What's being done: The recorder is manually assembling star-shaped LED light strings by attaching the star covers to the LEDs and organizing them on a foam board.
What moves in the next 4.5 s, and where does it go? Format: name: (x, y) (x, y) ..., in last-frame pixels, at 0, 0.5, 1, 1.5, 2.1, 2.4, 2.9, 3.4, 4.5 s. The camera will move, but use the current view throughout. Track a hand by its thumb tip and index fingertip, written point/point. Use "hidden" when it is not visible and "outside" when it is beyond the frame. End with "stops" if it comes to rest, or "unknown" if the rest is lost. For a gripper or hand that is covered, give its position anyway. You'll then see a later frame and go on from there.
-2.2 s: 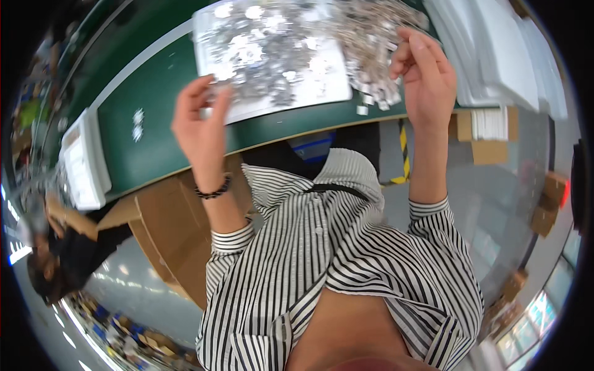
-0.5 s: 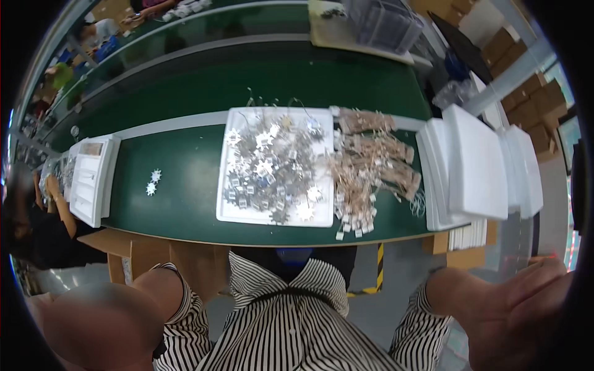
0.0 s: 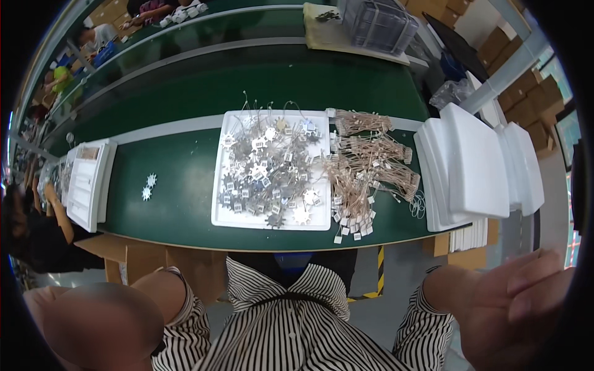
silver star-shaped ornament: (147, 193) (147, 193) (147, 193) (147, 193) (156, 189) (161, 187) (163, 180) (231, 214) (226, 231)
string loop with white tag: hidden hidden hidden hidden (429, 182) (428, 151) (437, 119) (335, 248) (310, 253)
right hand: (510, 346)/(513, 346) (494, 319)/(503, 313) (392, 214)/(393, 205) (381, 209)/(378, 199) (427, 189)/(432, 179) (422, 161)/(429, 148) (413, 135)/(421, 125) (330, 249)/(338, 242) (317, 258)/(312, 253)

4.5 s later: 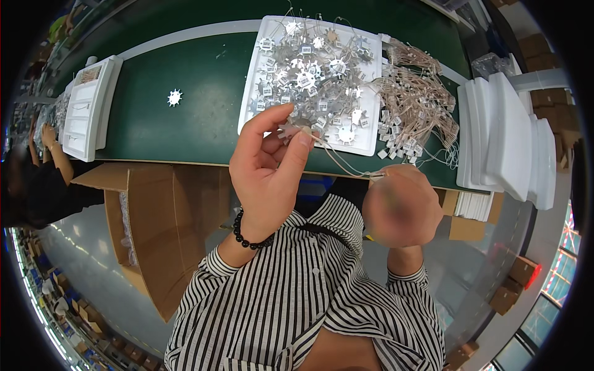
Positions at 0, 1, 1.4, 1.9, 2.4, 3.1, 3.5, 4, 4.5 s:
silver star-shaped ornament: (295, 131) (317, 135) (321, 141) (329, 165) (340, 168) (333, 156) (320, 142) (318, 137) (333, 116)
string loop with white tag: (376, 175) (341, 154) (333, 177) (328, 190) (330, 176) (338, 149) (342, 136) (339, 136) (353, 115)
left hand: (309, 144)/(291, 109) (317, 156)/(310, 120) (319, 159)/(311, 127) (321, 180)/(326, 148) (337, 194)/(340, 157) (334, 169)/(327, 147) (327, 145)/(321, 147) (321, 141)/(322, 138) (308, 152)/(308, 146)
right hand: (377, 184)/(386, 175) (343, 163)/(346, 151) (346, 173)/(349, 157) (332, 126)/(322, 136) (352, 116)/(347, 120) (342, 133)/(333, 137) (346, 120)/(333, 118) (351, 117)/(340, 111) (353, 104)/(345, 106)

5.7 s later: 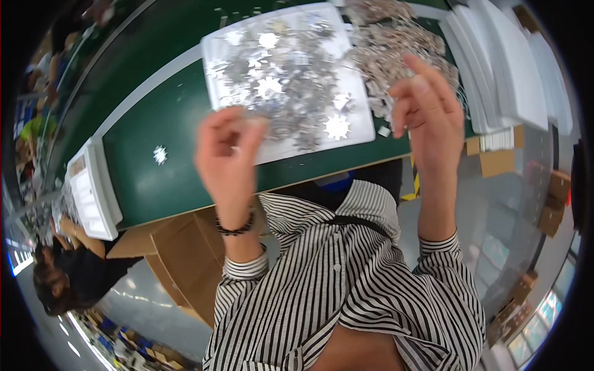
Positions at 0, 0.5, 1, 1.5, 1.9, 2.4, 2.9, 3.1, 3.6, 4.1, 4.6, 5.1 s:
silver star-shaped ornament: (160, 155) (160, 155) (160, 155) (149, 164) (161, 153) (166, 168) (285, 144) (277, 154) (266, 156) (309, 163) (304, 168) (331, 192)
string loop with white tag: hidden (414, 127) (426, 126) (431, 134) (440, 132) (450, 138) (392, 198) (381, 203) (372, 190) (326, 174) (314, 174) (338, 204)
left hand: (263, 128)/(239, 110) (190, 99)/(180, 101) (166, 168)/(149, 171) (152, 164)/(143, 165) (163, 154)/(152, 153) (173, 170)/(160, 164) (292, 157)/(254, 135) (291, 161)/(255, 140) (278, 162)/(248, 144) (310, 179)/(294, 154) (312, 187)/(294, 158) (329, 205)/(327, 184)
right hand: (415, 82)/(397, 66) (435, 132)/(436, 132) (426, 130)/(432, 127) (429, 139)/(436, 133) (438, 138)/(444, 132) (447, 146)/(452, 138) (388, 210)/(391, 188) (381, 211)/(380, 191) (374, 202)/(371, 180) (337, 185)/(330, 167) (327, 181)/(318, 166) (330, 165)/(312, 172)

